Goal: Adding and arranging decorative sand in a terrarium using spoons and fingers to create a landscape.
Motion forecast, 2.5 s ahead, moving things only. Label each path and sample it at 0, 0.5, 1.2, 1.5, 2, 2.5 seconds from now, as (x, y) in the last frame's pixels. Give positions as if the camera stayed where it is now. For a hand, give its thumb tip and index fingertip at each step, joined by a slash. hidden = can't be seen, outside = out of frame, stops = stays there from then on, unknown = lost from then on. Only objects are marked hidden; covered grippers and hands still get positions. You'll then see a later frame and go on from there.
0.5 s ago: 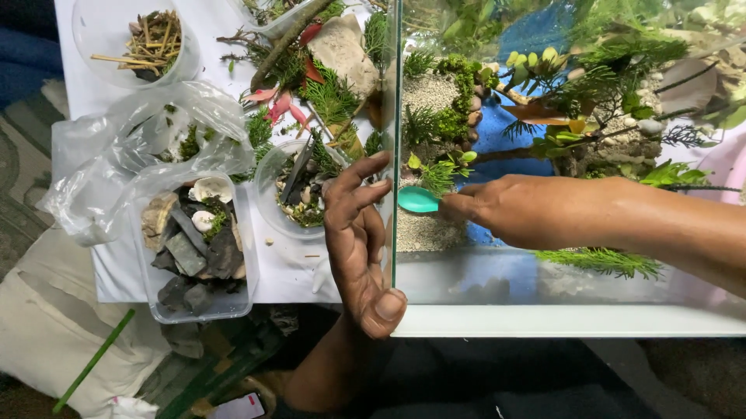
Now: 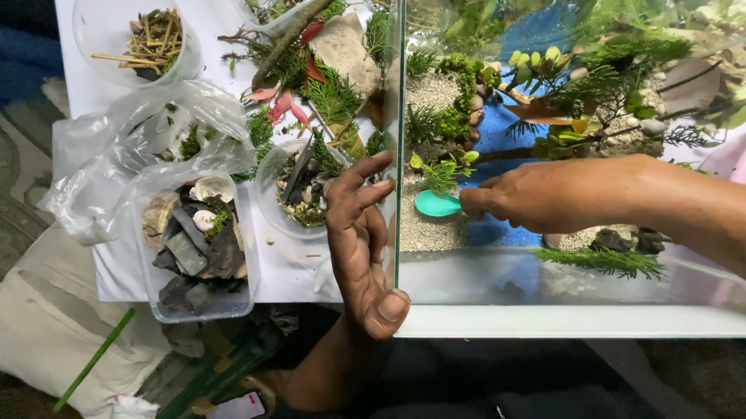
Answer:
small teal plastic spoon: (439, 204) (437, 222) (434, 205) (430, 231) (417, 236) (420, 198)
right hand: (453, 191)/(471, 216) (522, 205)/(452, 211) (471, 205)/(462, 205) (501, 223)/(448, 226) (479, 227)/(435, 239) (495, 224)/(441, 211)

